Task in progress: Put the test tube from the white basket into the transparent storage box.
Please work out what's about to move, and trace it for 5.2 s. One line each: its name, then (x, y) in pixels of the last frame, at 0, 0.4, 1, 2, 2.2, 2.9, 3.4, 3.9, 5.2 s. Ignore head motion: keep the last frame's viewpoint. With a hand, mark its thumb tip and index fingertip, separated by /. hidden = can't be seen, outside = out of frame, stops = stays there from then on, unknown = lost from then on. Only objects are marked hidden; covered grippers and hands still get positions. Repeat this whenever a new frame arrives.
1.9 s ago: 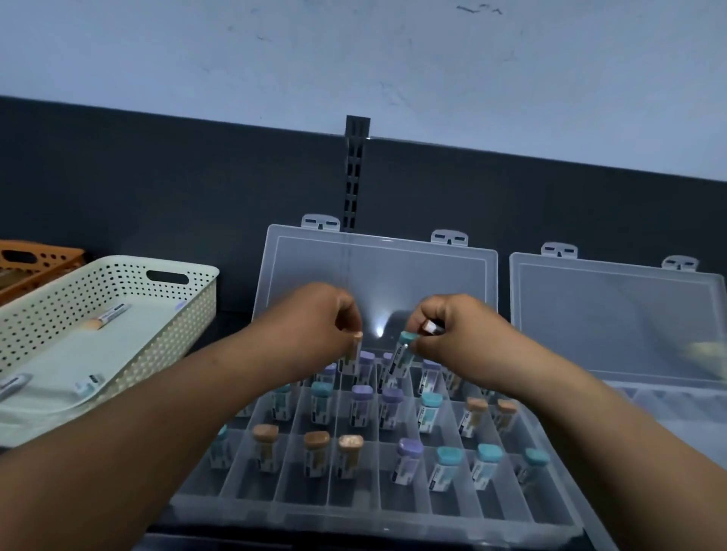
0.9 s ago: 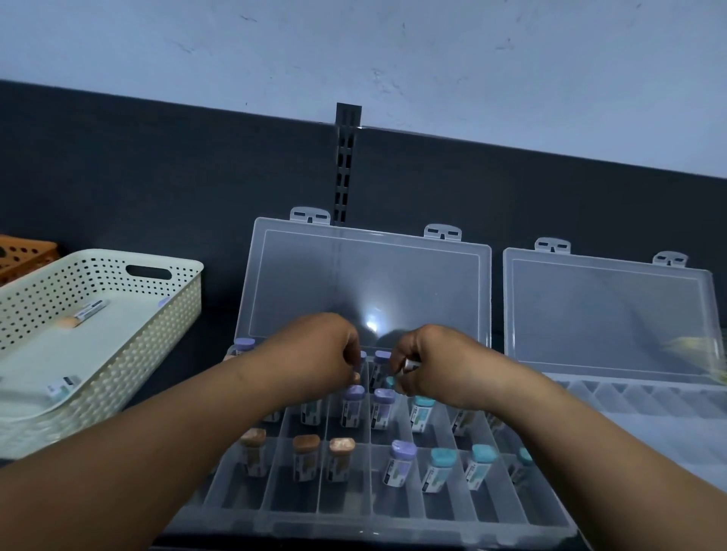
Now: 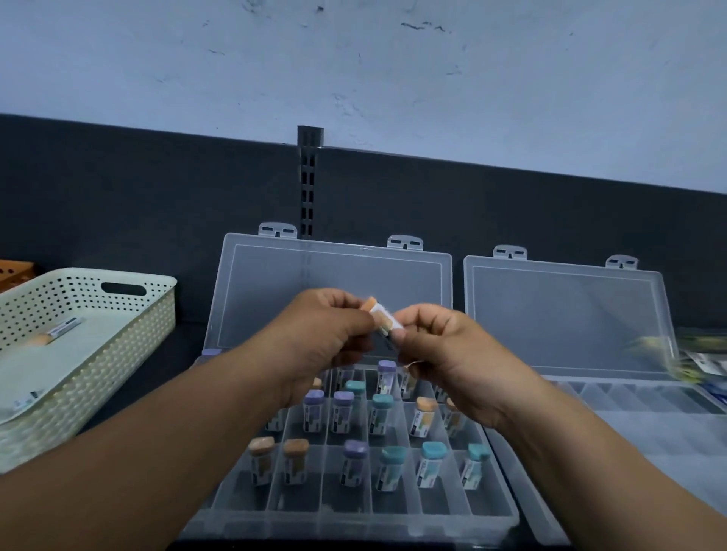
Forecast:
orange-capped tube: (383, 317) (391, 334) hidden hidden hidden hidden hidden hidden hidden
orange-capped tube: (56, 331) (56, 331) (56, 331) (56, 331) (56, 331) (56, 331) (39, 334) (3, 374) (2, 346)
teal-capped tube: (25, 402) (25, 402) (25, 402) (25, 402) (25, 402) (25, 402) (25, 402) (9, 417) (6, 350)
purple-capped tube: outside outside outside hidden hidden outside (5, 350) outside outside
left hand: (379, 319)/(379, 317) (404, 341)/(391, 313) (345, 377)/(341, 328) (131, 340)/(135, 287) (22, 328)/(30, 282) outside outside outside outside
right hand: (389, 339)/(383, 337) (388, 331)/(383, 335) (385, 374)/(391, 382) (176, 313)/(185, 322) (71, 332)/(83, 320) outside (14, 356)/(40, 320) outside outside/(10, 364)

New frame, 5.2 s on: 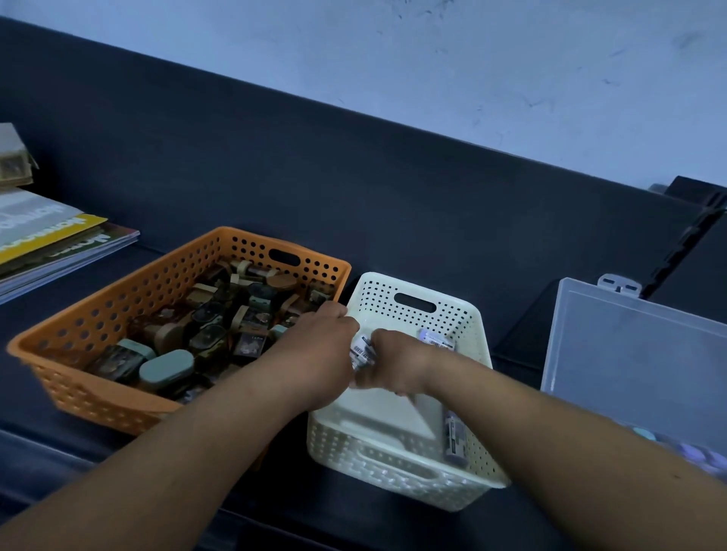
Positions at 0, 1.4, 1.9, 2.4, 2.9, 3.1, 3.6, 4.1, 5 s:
orange-capped tube: (362, 352) outside outside outside outside outside outside outside outside
teal-capped tube: (365, 357) outside outside outside outside outside outside outside outside
purple-capped tube: (359, 348) outside outside outside outside outside outside outside hidden
left hand: (336, 347)/(354, 323) outside outside outside outside outside outside outside outside
right hand: (348, 378)/(376, 374) outside outside outside outside outside outside outside outside

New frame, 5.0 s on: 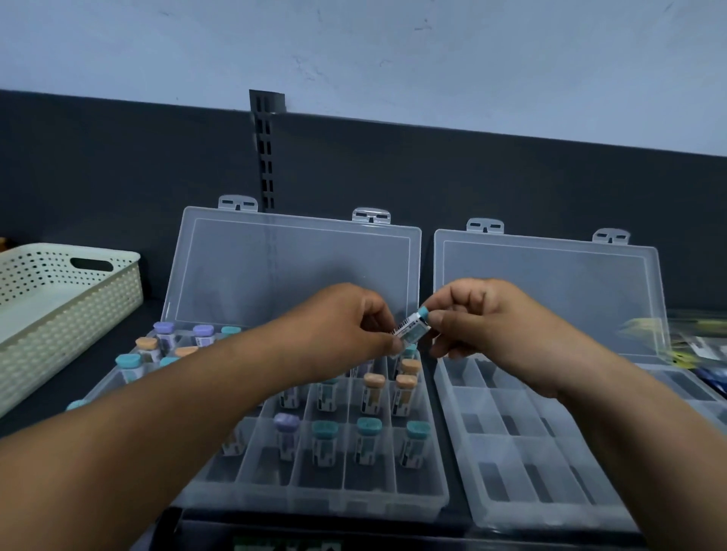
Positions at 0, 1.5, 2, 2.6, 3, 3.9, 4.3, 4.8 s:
purple-capped tube: (93, 295) (93, 295) (93, 295) outside outside outside outside outside
orange-capped tube: hidden hidden (88, 339) (88, 339) (85, 348) (17, 323) (2, 340) outside
purple-capped tube: hidden hidden (38, 372) (38, 372) (38, 372) outside outside outside
left hand: (405, 341)/(398, 341) (181, 324)/(190, 274) outside outside outside stops
right hand: (428, 318)/(419, 326) (208, 323)/(202, 292) (19, 293)/(46, 268) (37, 312)/(62, 304) (73, 340)/(87, 314) (1, 353)/(19, 289) outside/(21, 318) outside/(4, 331)

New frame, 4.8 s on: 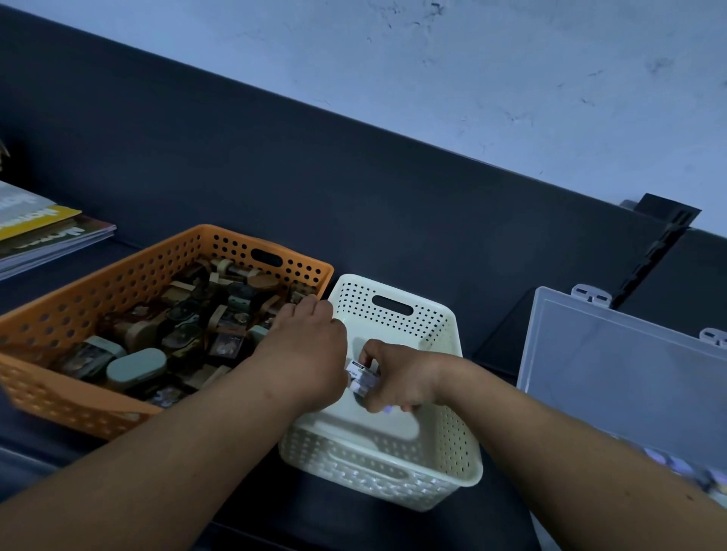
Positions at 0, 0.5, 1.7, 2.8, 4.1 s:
purple-capped tube: (359, 373) (381, 350) outside outside outside
orange-capped tube: (366, 384) (398, 379) outside (628, 530) (704, 495)
purple-capped tube: (373, 395) (377, 361) outside (642, 410) (665, 418)
left hand: (354, 358)/(339, 323) (360, 351)/(352, 309) (706, 388)/(716, 391) (616, 377)/(621, 374) (646, 388)/(642, 377)
right hand: (363, 403)/(360, 373) (370, 372)/(376, 361) outside (629, 513)/(625, 515) (705, 486)/(704, 481)

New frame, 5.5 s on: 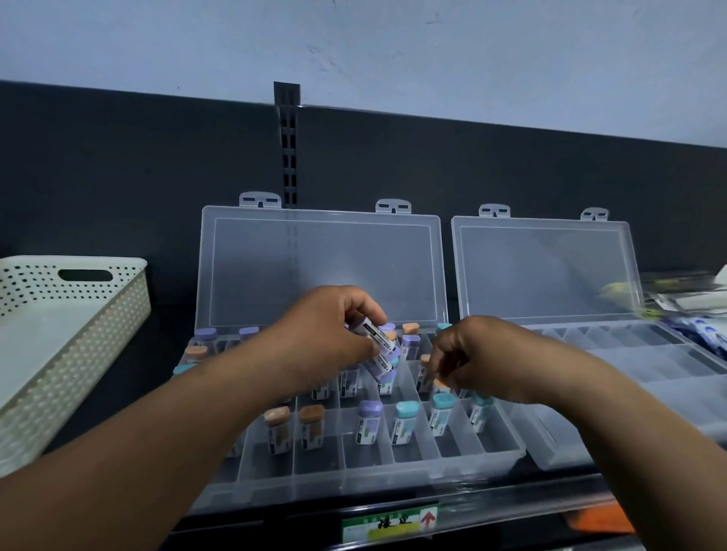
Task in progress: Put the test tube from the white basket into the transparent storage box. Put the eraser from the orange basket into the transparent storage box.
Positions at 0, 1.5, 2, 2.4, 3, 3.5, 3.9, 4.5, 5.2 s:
purple-capped tube: (375, 336) (344, 311) (355, 349) (361, 370) (355, 387) (353, 390) hidden hidden hidden
purple-capped tube: (378, 364) (397, 392) (399, 392) (399, 392) (399, 392) (399, 392) hidden hidden hidden
left hand: (380, 344)/(390, 323) (339, 329)/(355, 305) (360, 337)/(353, 335) (369, 350)/(367, 353) (359, 381)/(359, 378) (329, 342)/(322, 312) (113, 364)/(81, 280) outside outside
right hand: (445, 378)/(429, 386) (402, 383)/(390, 391) (397, 363)/(396, 372) (396, 369)/(399, 381) (397, 375)/(396, 385) (371, 337)/(356, 327) (197, 376)/(190, 300) outside outside

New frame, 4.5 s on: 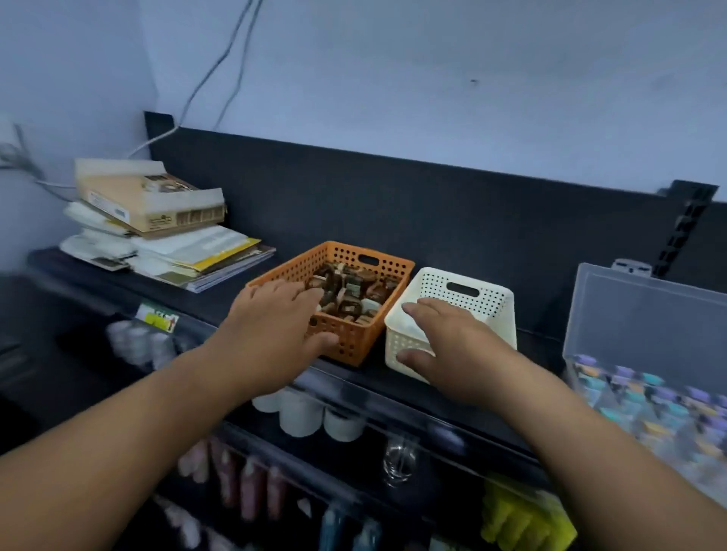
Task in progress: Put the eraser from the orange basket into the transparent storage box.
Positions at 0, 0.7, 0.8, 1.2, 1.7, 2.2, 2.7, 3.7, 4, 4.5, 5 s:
green-capped eraser: hidden hidden hidden (321, 268) (427, 280) outside outside outside outside outside outside
beige-capped eraser: hidden hidden (315, 283) (312, 244) (446, 279) outside outside outside outside outside outside
left hand: (344, 327)/(330, 281) (321, 304)/(320, 295) (320, 313)/(321, 307) (317, 279)/(322, 274) (417, 293)/(446, 282) outside outside outside outside outside outside/(712, 351)
right hand: (394, 348)/(398, 294) (326, 307)/(320, 293) (319, 309)/(313, 300) (334, 272)/(339, 260) (459, 300)/(482, 264) outside outside outside outside outside outside

